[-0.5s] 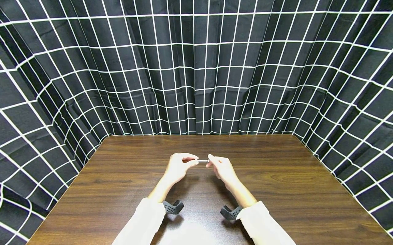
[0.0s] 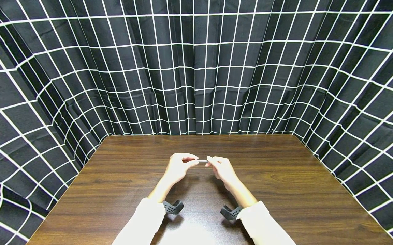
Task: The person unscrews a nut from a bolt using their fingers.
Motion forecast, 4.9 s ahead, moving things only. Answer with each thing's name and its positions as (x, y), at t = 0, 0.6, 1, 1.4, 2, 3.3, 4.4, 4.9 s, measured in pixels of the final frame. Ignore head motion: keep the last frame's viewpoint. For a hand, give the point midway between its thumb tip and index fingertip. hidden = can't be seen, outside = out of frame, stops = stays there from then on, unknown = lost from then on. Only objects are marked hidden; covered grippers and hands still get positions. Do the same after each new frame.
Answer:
silver metal bolt: (202, 161) (201, 161) (200, 161) (200, 161) (201, 161) (200, 161) (197, 165) (195, 171)
small metal nut: (208, 161) (207, 161) (207, 161) (207, 161) (207, 162) (206, 161) (206, 168) (207, 172)
left hand: (202, 160) (200, 160) (200, 160) (200, 161) (201, 162) (200, 162) (197, 165) (195, 171)
right hand: (211, 163) (209, 162) (209, 162) (209, 162) (211, 162) (209, 162) (210, 169) (210, 174)

